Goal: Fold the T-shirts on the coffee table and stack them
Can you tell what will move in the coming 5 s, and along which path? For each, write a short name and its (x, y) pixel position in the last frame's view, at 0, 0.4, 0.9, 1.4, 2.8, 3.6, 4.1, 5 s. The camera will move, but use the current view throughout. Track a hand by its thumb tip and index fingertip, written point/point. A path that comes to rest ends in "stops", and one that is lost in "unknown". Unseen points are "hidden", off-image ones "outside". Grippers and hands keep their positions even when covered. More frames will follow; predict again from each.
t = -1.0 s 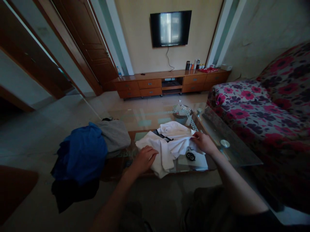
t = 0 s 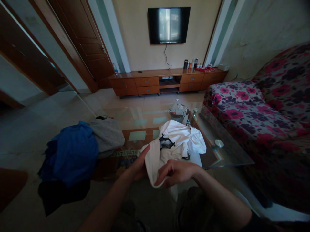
white T-shirt with black print: (172, 145) (168, 152) (167, 154) (167, 154) (160, 176) (167, 169) (163, 173) (166, 203)
left hand: (150, 147)/(160, 159) (151, 166)/(154, 162) (147, 162)/(139, 171) (149, 151)/(144, 164) (150, 157)/(143, 162) (138, 150)/(140, 147) (131, 144)/(134, 142) (99, 159)/(103, 158)
right hand: (163, 180)/(155, 178) (175, 144)/(174, 139) (172, 148)/(175, 151) (174, 150)/(175, 148) (176, 166)/(181, 168) (185, 144)/(189, 144) (186, 147)/(184, 141) (243, 178)/(242, 170)

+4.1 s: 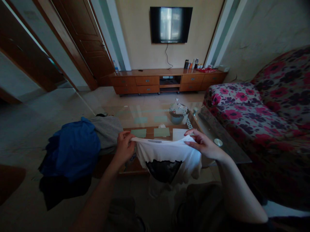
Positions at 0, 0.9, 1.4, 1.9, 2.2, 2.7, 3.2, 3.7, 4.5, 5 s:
white T-shirt with black print: (166, 169) (171, 195) outside outside hidden (175, 225) hidden hidden hidden hidden
left hand: (134, 141)/(136, 139) (106, 153)/(109, 152) outside/(37, 114) unknown
right hand: (188, 144)/(186, 138) (243, 172)/(242, 165) outside unknown

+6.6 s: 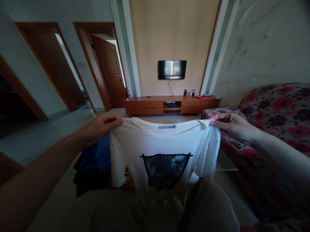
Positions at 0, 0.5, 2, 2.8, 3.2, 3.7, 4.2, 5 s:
white T-shirt with black print: (166, 171) (166, 167) (175, 151) (173, 159) (173, 161) (173, 157) stops
left hand: (123, 122)/(122, 125) (122, 112)/(122, 114) (153, 120)/(151, 121) (153, 132)/(152, 130) (162, 136)/(160, 132) (150, 139)/(147, 138) (146, 149)/(140, 151) (135, 147)/(134, 147)
right hand: (212, 123)/(211, 124) (216, 112)/(218, 112) (193, 116)/(193, 115) (182, 129)/(183, 129) (177, 134)/(178, 131) (180, 135)/(182, 133) (200, 145)/(206, 148) (205, 144)/(208, 143)

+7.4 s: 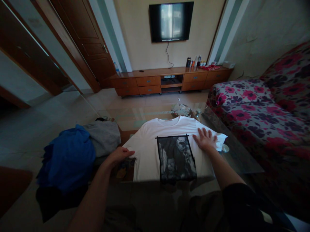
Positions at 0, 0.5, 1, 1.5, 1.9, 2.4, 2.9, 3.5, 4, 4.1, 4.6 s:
white T-shirt with black print: (176, 159) (176, 159) (176, 159) (176, 159) (175, 157) (175, 148) (174, 145) (174, 148) stops
left hand: (135, 153)/(129, 158) (127, 146)/(124, 156) (125, 137)/(126, 137) (134, 137)/(134, 133) (150, 132)/(147, 126) (152, 121)/(150, 117) (153, 131)/(151, 124) (137, 169)/(134, 173) (143, 167)/(140, 172) (144, 169)/(141, 173) (141, 170)/(141, 173)

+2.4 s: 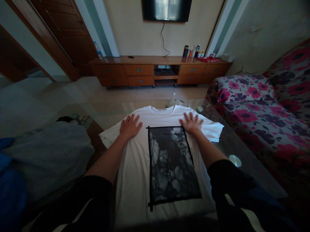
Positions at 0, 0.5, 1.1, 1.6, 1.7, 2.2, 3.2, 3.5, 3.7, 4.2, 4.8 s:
white T-shirt with black print: (171, 161) (173, 162) (173, 173) (174, 173) (174, 174) (173, 173) (176, 178) stops
left hand: (141, 124)/(138, 117) (141, 141)/(138, 131) (110, 215)/(105, 223) (121, 212)/(116, 218) (123, 215)/(118, 221) (118, 215)/(118, 220) (107, 228)/(103, 214) (101, 220)/(100, 211) (102, 218)/(101, 212) outside outside
right hand: (181, 120)/(186, 114) (189, 135)/(191, 125) (230, 192)/(235, 194) (227, 196)/(228, 198) (227, 195)/(228, 198) (229, 194)/(233, 202) (237, 197)/(236, 183) (236, 195)/(229, 183) (236, 193)/(233, 184) outside/(240, 230) outside

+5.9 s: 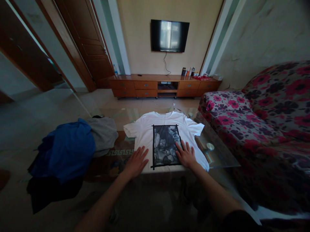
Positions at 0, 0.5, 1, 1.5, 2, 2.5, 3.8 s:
white T-shirt with black print: (167, 146) (163, 151) stops
left hand: (147, 160)/(148, 151) (140, 165)/(142, 157) (132, 139)/(128, 138) (137, 139)/(141, 135) (144, 141)/(145, 136) (151, 133)/(152, 130) (152, 132)/(150, 131)
right hand: (177, 152)/(177, 143) (172, 159)/(174, 148) (172, 159)/(173, 148) unknown

